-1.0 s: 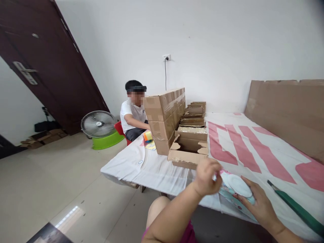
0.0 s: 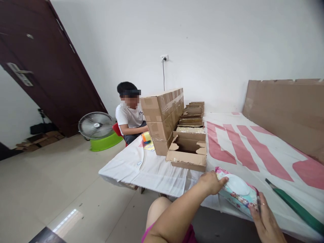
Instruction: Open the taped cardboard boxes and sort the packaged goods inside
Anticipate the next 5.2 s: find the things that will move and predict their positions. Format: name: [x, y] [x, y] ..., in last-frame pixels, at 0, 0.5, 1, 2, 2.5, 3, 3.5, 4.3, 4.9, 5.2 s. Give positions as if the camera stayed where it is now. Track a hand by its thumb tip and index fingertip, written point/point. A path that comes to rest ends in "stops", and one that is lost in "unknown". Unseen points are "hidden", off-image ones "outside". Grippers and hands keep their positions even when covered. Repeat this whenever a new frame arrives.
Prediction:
pink and teal wet wipes pack: [238, 190] [238, 188] [240, 159] [237, 183] [236, 183] [238, 184] [238, 184] [238, 186] [191, 174] [189, 175]
left hand: [229, 178]/[217, 177] [228, 177]/[219, 173] [232, 174]/[222, 153] [228, 175]/[221, 173] [218, 169]/[219, 173] [218, 168]/[218, 173] [218, 169]/[218, 173] [222, 179]/[216, 182] [175, 171]/[173, 174] [187, 183]/[176, 172]
right hand: [251, 207]/[259, 192] [254, 203]/[255, 190] [254, 169]/[257, 158] [241, 194]/[248, 180] [243, 196]/[248, 181] [242, 196]/[248, 182] [241, 196]/[248, 182] [243, 197]/[250, 183] [241, 202]/[240, 191] [240, 202]/[236, 194]

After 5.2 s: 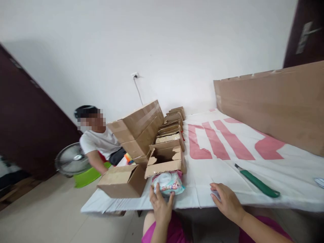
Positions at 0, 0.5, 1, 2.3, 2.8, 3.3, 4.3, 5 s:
pink and teal wet wipes pack: [168, 183] [171, 173] [166, 174] stops
small taped brown cardboard box: [122, 181] [122, 181] [122, 181] hidden [129, 213] [197, 188] [213, 175] [211, 175]
green utility knife: [257, 182] [257, 182] [257, 182] [257, 182] [257, 182] [257, 182] hidden [232, 163]
left hand: [169, 191]/[158, 184] [173, 178]/[161, 172] [173, 179]/[162, 171] unknown

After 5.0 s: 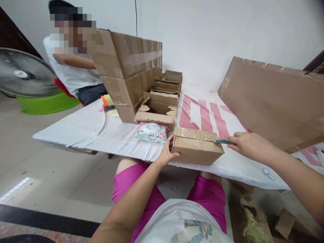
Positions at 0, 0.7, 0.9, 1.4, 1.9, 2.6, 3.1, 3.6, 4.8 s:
small taped brown cardboard box: [196, 146] [197, 147] [197, 147] [198, 147] [198, 149] [202, 150] [204, 152] [206, 154] [201, 157]
green utility knife: [226, 142] [217, 142] [236, 143] [230, 159] [239, 166] stops
left hand: [180, 155]/[174, 135] [179, 155]/[175, 135] [179, 156]/[175, 135] [179, 156]/[174, 135] [182, 155]/[175, 135] [182, 162]/[178, 138] [179, 162]/[177, 138] [198, 150]/[197, 152] [181, 167]/[178, 129]
right hand: [226, 143]/[222, 140] [219, 144]/[215, 140] [237, 144]/[232, 139] [228, 159]/[227, 152] [226, 151]/[218, 150] [200, 155]/[201, 136] [210, 152]/[211, 135] [210, 151]/[210, 135] [209, 161]/[211, 138]

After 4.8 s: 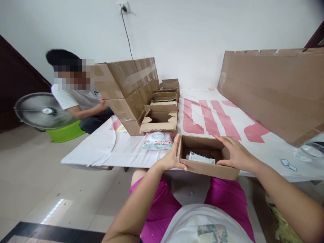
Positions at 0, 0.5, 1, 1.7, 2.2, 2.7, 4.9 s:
small taped brown cardboard box: [208, 157] [218, 173] [231, 194] [198, 143] [203, 134] [208, 139] [195, 152]
green and white drink carton: [201, 159] [204, 176] [231, 172] [280, 163] [231, 159] [235, 167] [223, 160]
left hand: [189, 170]/[180, 133] [197, 201]/[183, 155] [202, 205]/[205, 188] [184, 161]/[168, 135] [187, 143]/[178, 131] [204, 174]/[214, 169] [201, 179]/[197, 165]
right hand: [216, 160]/[214, 136] [214, 176]/[209, 169] [211, 194]/[208, 176] [266, 168]/[272, 156] [229, 161]/[234, 158] [230, 169]/[233, 161] [223, 165]/[220, 151]

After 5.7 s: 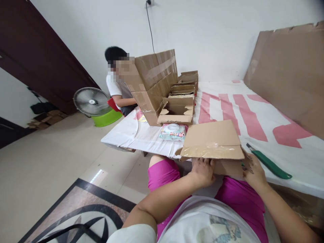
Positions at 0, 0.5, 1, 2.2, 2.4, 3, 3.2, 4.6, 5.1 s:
small taped brown cardboard box: [214, 147] [219, 129] [217, 127] [217, 127] [223, 130] [228, 130] [228, 129] [229, 137] [228, 137]
green and white drink carton: [246, 164] [238, 157] [239, 154] [238, 152] [238, 152] [234, 150] [234, 151] [233, 156] [231, 158]
left hand: [215, 174]/[214, 158] [212, 131]/[216, 131] [212, 121]/[215, 122] [204, 115]/[202, 105] [210, 118]/[209, 113] [220, 134]/[215, 126] [219, 133]/[214, 126] [205, 140]/[201, 137] [206, 138]/[203, 138]
right hand: [238, 163]/[239, 148] [232, 160]/[237, 152] [231, 160]/[240, 150] [231, 159]/[237, 152] [231, 159]/[237, 152] [233, 153]/[238, 147] [240, 152]/[243, 149] [233, 164]/[239, 154] [267, 165]/[270, 159]

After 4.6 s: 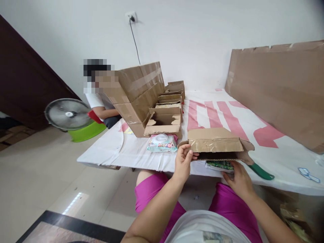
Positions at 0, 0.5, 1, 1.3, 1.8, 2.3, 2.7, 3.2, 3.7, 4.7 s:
small taped brown cardboard box: [215, 145] [214, 146] [215, 146] [216, 145] [215, 144] [214, 144] [215, 144] [212, 144] [209, 142] [206, 142]
green utility knife: [261, 171] [256, 169] [237, 161] [221, 165] [217, 163] [216, 159] [215, 159] [212, 157] [208, 157] [208, 158]
left hand: [193, 150]/[189, 147] [194, 149]/[191, 148] [195, 149]/[191, 150] [195, 149]/[192, 148] [197, 150]/[195, 151] [195, 148]/[194, 148] [196, 148]/[195, 149] [195, 148]/[191, 147] stops
right hand: [223, 171]/[227, 160] [252, 169]/[255, 162] [251, 173]/[251, 159] [237, 175]/[231, 163] [232, 172]/[224, 162] [236, 169]/[227, 160] [233, 165]/[225, 158] [229, 164]/[221, 158] [225, 164]/[218, 156] [227, 167]/[220, 154]

